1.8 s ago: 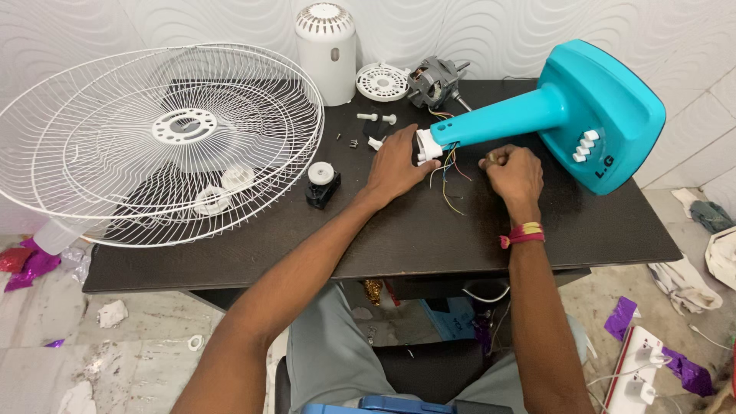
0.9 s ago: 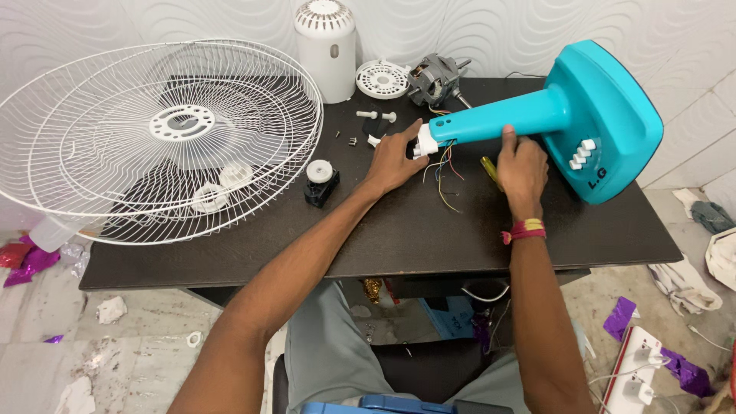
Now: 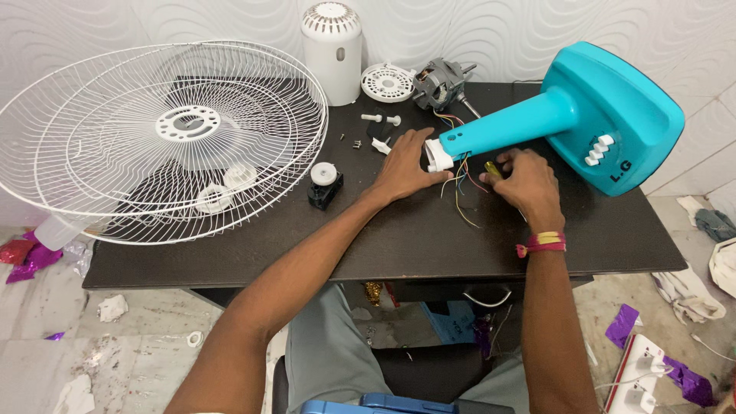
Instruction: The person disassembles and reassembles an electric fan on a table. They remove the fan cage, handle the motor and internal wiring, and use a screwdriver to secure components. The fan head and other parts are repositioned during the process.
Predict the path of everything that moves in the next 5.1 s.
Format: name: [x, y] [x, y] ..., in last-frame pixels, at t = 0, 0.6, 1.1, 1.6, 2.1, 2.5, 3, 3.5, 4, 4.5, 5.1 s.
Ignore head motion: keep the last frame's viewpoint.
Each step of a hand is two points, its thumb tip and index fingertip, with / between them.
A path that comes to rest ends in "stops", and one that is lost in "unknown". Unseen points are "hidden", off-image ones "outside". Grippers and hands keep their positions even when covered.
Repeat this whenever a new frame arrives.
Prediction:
yellow screwdriver: [497, 175] [492, 102] [462, 112] [457, 113] [456, 124] [454, 127] [452, 129] [487, 139] [522, 149] hidden hidden
left hand: [449, 178]/[430, 129] [459, 190]/[439, 135] [458, 186]/[439, 146] [454, 188]/[441, 143] [453, 188]/[440, 143] [452, 188]/[438, 143] [454, 186]/[436, 156] [450, 185]/[435, 152] [450, 182]/[432, 139] [442, 173]/[426, 131] [436, 169]/[428, 129]
right hand: [483, 179]/[503, 165] [501, 84]/[491, 63] [467, 100]/[448, 78] [461, 102]/[441, 70] [480, 46]/[473, 89] [453, 62]/[473, 93] [452, 72]/[454, 106] [487, 89]/[470, 120] [535, 74]/[524, 100] [470, 186]/[462, 182] [460, 182]/[458, 154]

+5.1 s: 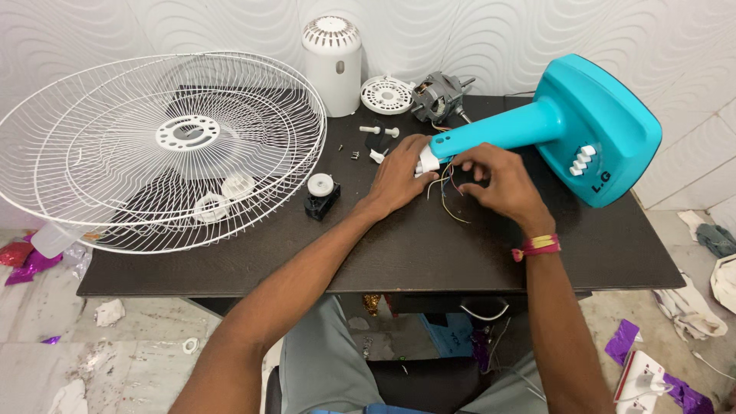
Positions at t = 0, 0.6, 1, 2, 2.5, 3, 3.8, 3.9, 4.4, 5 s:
long white bolt with black bracket: [379, 131] [379, 131] [379, 131] [379, 131] [379, 131] [379, 131] [397, 139] [404, 136] [443, 150] [450, 157]
left hand: [435, 177]/[428, 137] [448, 174]/[446, 160] [443, 161]/[441, 149] [444, 157]/[450, 138] [417, 152]/[421, 143] [383, 139]/[364, 105] [392, 134]/[391, 130] [395, 131]/[394, 125] [431, 149]/[432, 139] [434, 155]/[438, 147]
right hand: [459, 191]/[457, 162] [450, 166]/[451, 158] [447, 161]/[447, 158] [453, 154]/[451, 160] [491, 133]/[468, 158] [487, 133]/[473, 156] [474, 140]/[467, 160] [473, 142]/[467, 159] [451, 159]/[459, 148] [460, 153]/[464, 155]

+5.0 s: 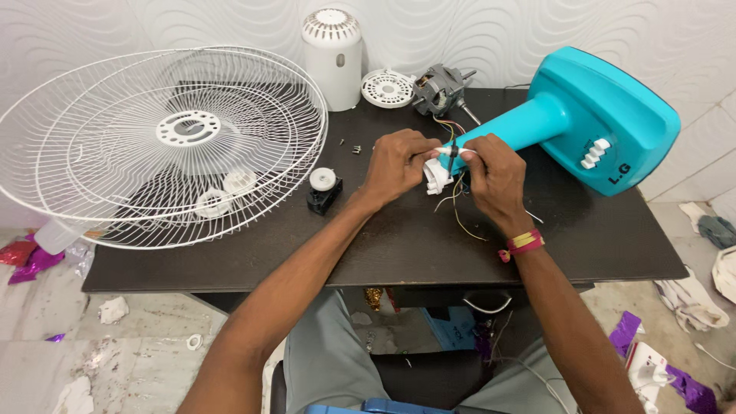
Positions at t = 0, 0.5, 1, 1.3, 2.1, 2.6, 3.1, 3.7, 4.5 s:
teal fan stand with base: [565, 117] [565, 117] [565, 117] [565, 117] [565, 117] [573, 117] [573, 116] [578, 113] [584, 114]
long white bolt with black bracket: [453, 152] [450, 149] [455, 163] [466, 148] [435, 158] [396, 157] [370, 145] [367, 146] [403, 208]
white plastic wing knob: [379, 151] [379, 151] [379, 151] [379, 151] [379, 151] [379, 151] [379, 151] [420, 141] [477, 126]
left hand: [436, 150]/[440, 143] [441, 153]/[443, 143] [449, 164]/[448, 152] [436, 148]/[439, 133] [428, 154]/[435, 148] [382, 120]/[406, 114] [375, 96]/[383, 93] [364, 94]/[375, 94] [456, 184]/[436, 138]
right hand: [463, 149]/[467, 150] [445, 165]/[461, 144] [444, 170]/[454, 149] [459, 156]/[468, 136] [442, 170]/[449, 143] [485, 149]/[484, 130] [443, 147]/[442, 133] [404, 165]/[388, 150] [482, 124]/[473, 120]

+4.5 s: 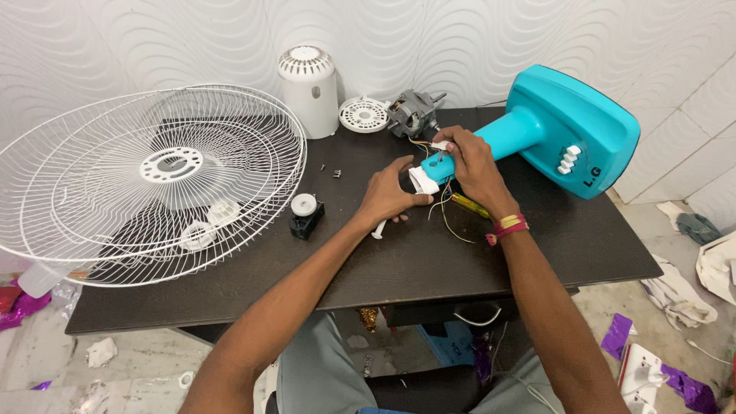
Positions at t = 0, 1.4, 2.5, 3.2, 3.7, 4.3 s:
left hand: [431, 200]/[409, 157] [432, 206]/[427, 154] [432, 206]/[427, 154] [433, 205]/[430, 156] stops
right hand: [449, 142]/[441, 139] [438, 167]/[440, 146] [432, 167]/[443, 145] [435, 164]/[434, 139] [450, 147]/[445, 143] [429, 174]/[444, 141]

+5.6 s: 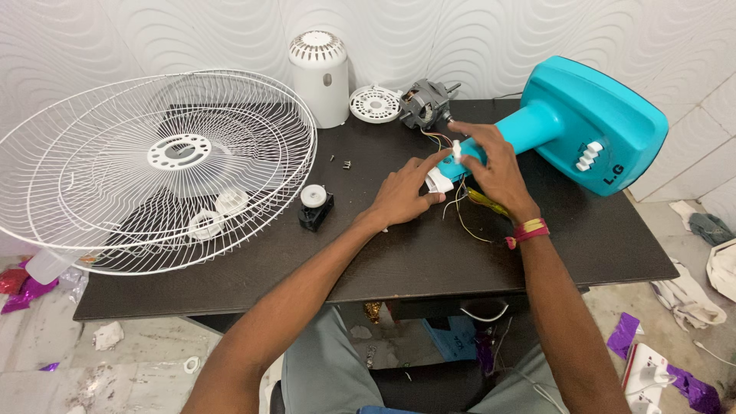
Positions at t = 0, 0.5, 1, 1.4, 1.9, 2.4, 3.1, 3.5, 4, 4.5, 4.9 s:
left hand: [444, 200]/[448, 150] [443, 201]/[440, 155] [444, 201]/[431, 154] [443, 200]/[446, 150] [445, 204]/[441, 147] [445, 203]/[448, 153] [443, 204]/[445, 157] [443, 201]/[444, 150] [443, 204]/[450, 146] [443, 202]/[451, 148] [443, 203]/[451, 152]
right hand: [457, 157]/[453, 128] [469, 140]/[467, 126] [444, 165]/[462, 139] [466, 161]/[447, 141] [446, 165]/[456, 143] [462, 156]/[459, 140] [456, 166]/[456, 141] [456, 163]/[454, 143] [442, 168]/[459, 127] [466, 155]/[468, 129] [450, 163]/[463, 133]

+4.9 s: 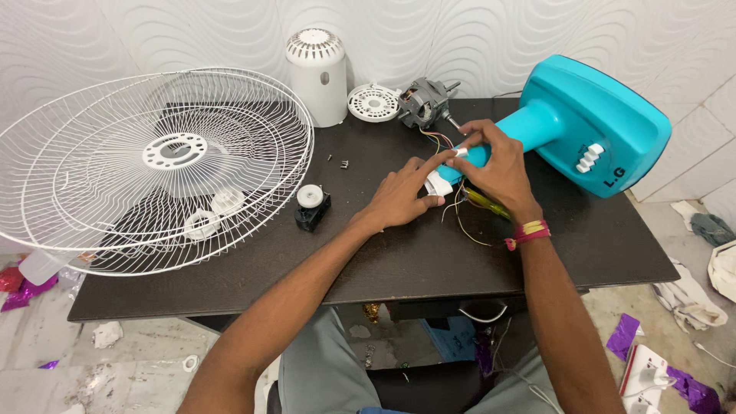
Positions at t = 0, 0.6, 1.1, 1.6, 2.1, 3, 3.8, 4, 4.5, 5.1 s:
long white bolt with black bracket: hidden hidden hidden hidden hidden hidden hidden hidden [380, 199] [392, 177]
left hand: [442, 203]/[450, 151] [442, 203]/[449, 149] [441, 204]/[450, 151] [441, 204]/[451, 151] [441, 203]/[448, 149] [440, 204]/[447, 151] [439, 205]/[447, 149] [438, 206]/[437, 142] [408, 158]/[409, 154] [377, 149]/[381, 153]
right hand: [449, 163]/[462, 132] [457, 159]/[455, 139] [452, 161]/[469, 160] [470, 144]/[469, 146] [447, 165]/[455, 133] [448, 163]/[453, 146] [445, 171]/[450, 140] [449, 156]/[457, 135] [471, 124]/[479, 112] [414, 123]/[443, 78]

